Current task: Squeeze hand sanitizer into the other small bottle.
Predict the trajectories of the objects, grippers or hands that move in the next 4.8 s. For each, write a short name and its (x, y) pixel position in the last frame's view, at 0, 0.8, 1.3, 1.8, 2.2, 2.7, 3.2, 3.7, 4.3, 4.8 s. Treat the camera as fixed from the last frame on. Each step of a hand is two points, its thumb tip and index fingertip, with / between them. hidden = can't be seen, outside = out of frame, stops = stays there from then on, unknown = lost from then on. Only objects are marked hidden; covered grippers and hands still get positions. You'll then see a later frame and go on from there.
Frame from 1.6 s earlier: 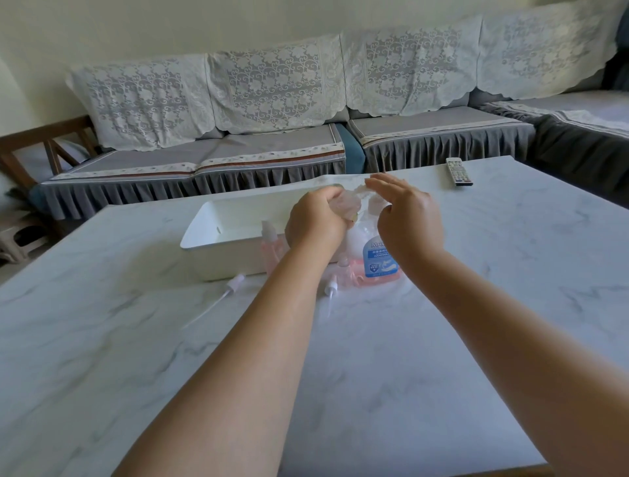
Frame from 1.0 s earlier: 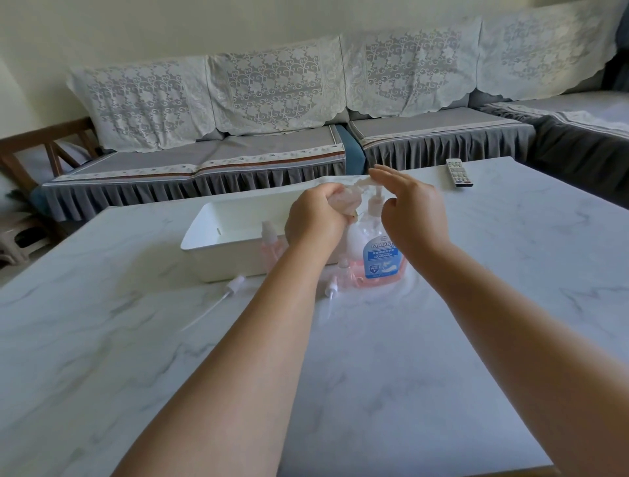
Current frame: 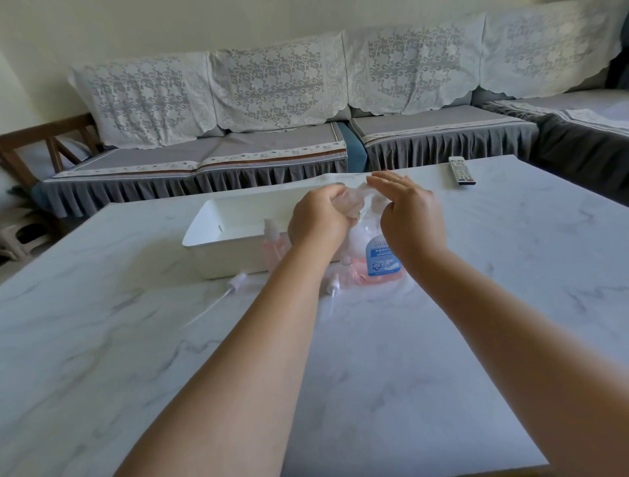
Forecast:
right hand: (401, 205)/(374, 177) (403, 205)/(375, 176) (402, 195)/(379, 159) (402, 209)/(376, 178) (398, 197)/(373, 162) (399, 204)/(371, 172) (400, 205)/(374, 173) (401, 199)/(374, 163) (399, 208)/(372, 170) (404, 198)/(377, 165)

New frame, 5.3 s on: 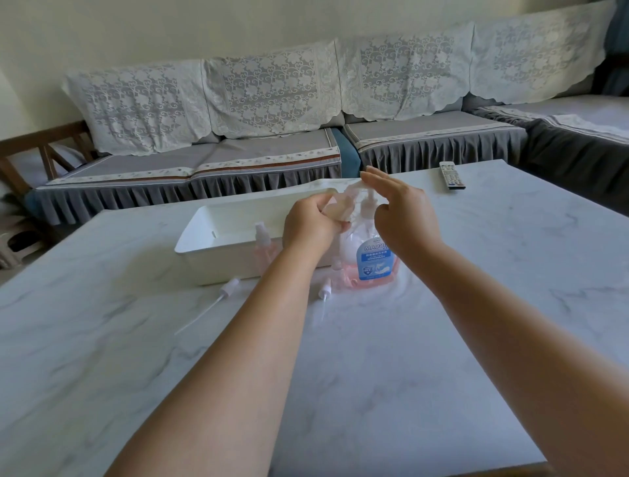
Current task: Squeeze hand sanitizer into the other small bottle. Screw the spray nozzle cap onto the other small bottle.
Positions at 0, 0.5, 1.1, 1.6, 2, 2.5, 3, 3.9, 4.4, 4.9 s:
tall clear pink spray bottle: (336, 210) (321, 217) (268, 260) (191, 272) (181, 277) (193, 285) (245, 288) (273, 276) (285, 273) (293, 269)
white spray nozzle with long tube: (228, 288) (228, 288) hidden hidden hidden (240, 247) (303, 150) (282, 223) (289, 219) (292, 222)
left hand: (349, 217)/(334, 191) (338, 211)/(317, 193) (289, 250)/(273, 233) (212, 257)/(198, 243) (205, 259)/(189, 247) (216, 269)/(206, 254) (272, 280)/(260, 258) (297, 267)/(278, 247) (307, 262)/(287, 245) (312, 258)/(294, 243)
right hand: (392, 205)/(363, 166) (402, 189)/(370, 166) (340, 258)/(317, 251) (241, 292)/(221, 280) (215, 300)/(228, 290) (233, 255)/(237, 243) (298, 152)/(296, 146) (261, 224)/(274, 215) (270, 227)/(291, 207) (287, 229)/(294, 204)

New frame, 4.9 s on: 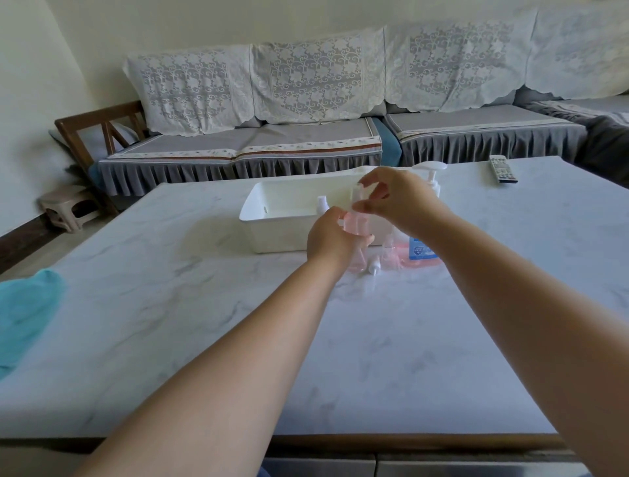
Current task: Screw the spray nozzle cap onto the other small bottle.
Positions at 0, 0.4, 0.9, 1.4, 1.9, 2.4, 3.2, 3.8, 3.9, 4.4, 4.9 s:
tall clear pink spray bottle: (356, 239) (361, 231) (353, 230) stops
short clear small bottle: (388, 256) (388, 256) (388, 256) (393, 234) (399, 210) (405, 185) (402, 185) (402, 182) (402, 187) (402, 180) (402, 178)
left hand: (370, 233)/(353, 218) (368, 227)/(360, 224) (360, 248)/(355, 245) (386, 250)/(379, 246) (387, 223)/(387, 227) (412, 185)/(404, 180) (403, 183)/(405, 166) (402, 181)/(407, 165) (402, 186)/(407, 171) (407, 178)/(408, 161) (406, 175)/(405, 158)
right hand: (353, 202)/(358, 181) (353, 206)/(361, 193) (347, 218)/(353, 202) (385, 183)/(383, 166) (424, 164)/(406, 152) (454, 165)/(431, 148) (446, 196)/(425, 172) (447, 192)/(426, 164) (448, 200)/(424, 172) (446, 186)/(425, 159) (445, 185)/(428, 152)

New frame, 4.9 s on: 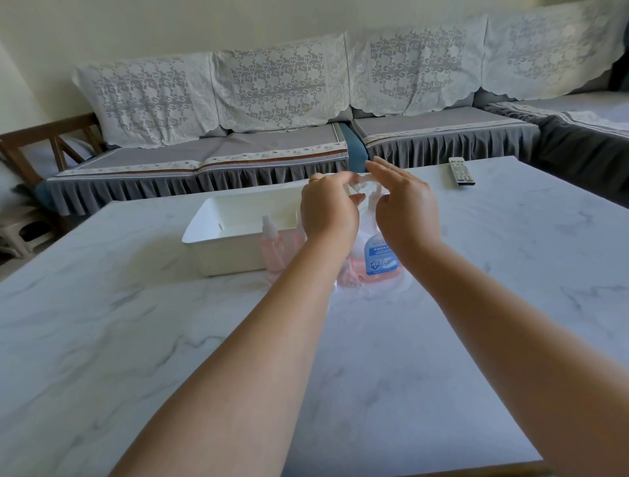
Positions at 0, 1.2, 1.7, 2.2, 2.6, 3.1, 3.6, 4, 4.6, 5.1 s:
left hand: (354, 186)/(352, 168) (352, 188)/(353, 170) (352, 195)/(352, 175) (354, 194)/(353, 176) (354, 185)/(352, 167) (356, 189)/(354, 170) (359, 196)/(357, 182) stops
right hand: (393, 196)/(373, 161) (394, 196)/(373, 160) (392, 211)/(369, 181) (394, 213)/(369, 181) (395, 198)/(372, 161) (396, 202)/(370, 169) (394, 210)/(369, 179) (396, 195)/(370, 165) (394, 206)/(368, 177) (396, 196)/(369, 163)

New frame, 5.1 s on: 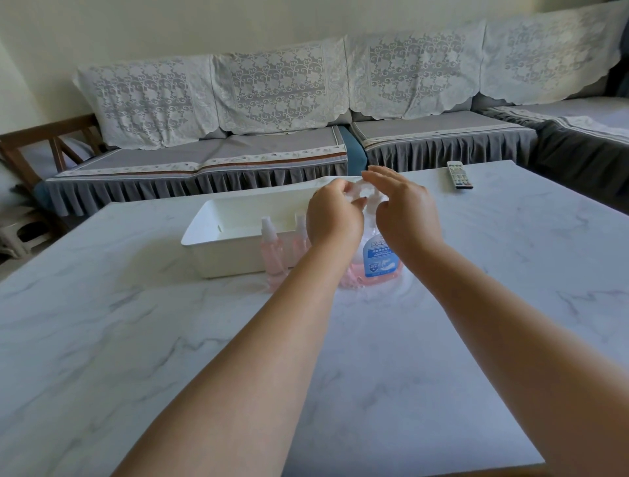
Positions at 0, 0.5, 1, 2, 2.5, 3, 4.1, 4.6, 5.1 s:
short clear small bottle: (352, 194) (336, 218) (308, 260) (318, 260) (320, 261) (327, 264) (333, 259) stops
white spray nozzle with short tube: hidden (328, 289) (330, 260) (336, 188) (336, 189) (328, 234) (333, 227) (329, 221) (331, 220)
left hand: (359, 189)/(355, 187) (330, 206)/(342, 217) (318, 261)/(316, 258) (322, 262)/(314, 253) (330, 261)/(319, 253) (331, 257)/(319, 246) (342, 252)/(322, 236) (341, 244)/(321, 230) (344, 240)/(325, 228)
right hand: (394, 200)/(368, 168) (386, 202)/(361, 195) (330, 278)/(324, 277) (332, 193)/(332, 186) (331, 195)/(332, 188) (317, 250)/(336, 240) (311, 242)/(347, 242) (329, 227)/(331, 223) (329, 227)/(330, 227)

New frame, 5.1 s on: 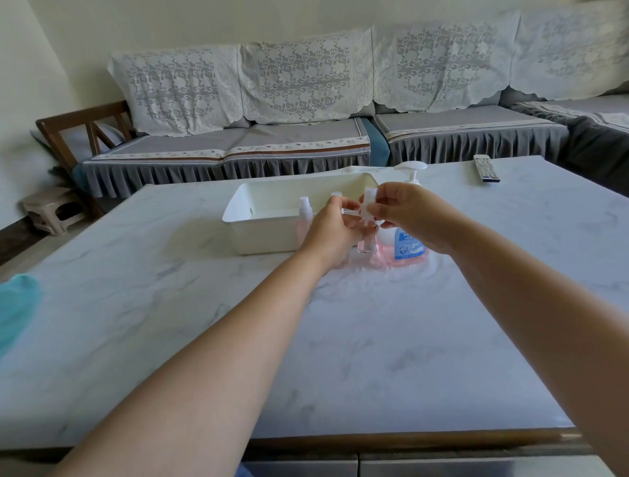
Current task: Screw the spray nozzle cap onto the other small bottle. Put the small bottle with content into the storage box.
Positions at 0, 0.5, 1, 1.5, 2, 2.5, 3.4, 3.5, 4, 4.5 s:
tall clear pink spray bottle: (339, 220) (339, 220) (339, 220) (339, 220) (339, 220) (339, 220) (339, 220) (339, 220) (339, 220) (322, 238)
white spray nozzle with long tube: (336, 196) (336, 196) (336, 196) (336, 196) (336, 196) (336, 196) (336, 196) (336, 196) (336, 196) (323, 203)
short clear small bottle: (367, 235) (368, 237) (367, 236) (365, 237) (366, 239) (361, 239) (360, 242) (367, 243) (353, 248) (347, 255)
white spray nozzle with short tube: (369, 201) (368, 203) (369, 203) (366, 203) (368, 203) (361, 205) (367, 208) (371, 210) (354, 226) (348, 231)
left hand: (379, 221)/(361, 209) (373, 226)/(356, 212) (373, 227)/(354, 213) (373, 223)/(352, 210) (375, 220)/(349, 207) (384, 226)/(349, 208) (368, 233)/(340, 215) (345, 232)/(322, 220) (322, 248)/(307, 230) (315, 247)/(311, 229)
right hand: (366, 207)/(366, 208) (364, 198)/(367, 201) (361, 203)/(367, 199) (363, 210)/(370, 201) (359, 214)/(367, 208) (356, 211)/(360, 220) (351, 212)/(370, 220) (356, 215)/(372, 221) (351, 231)/(354, 227) (336, 238)/(339, 221)

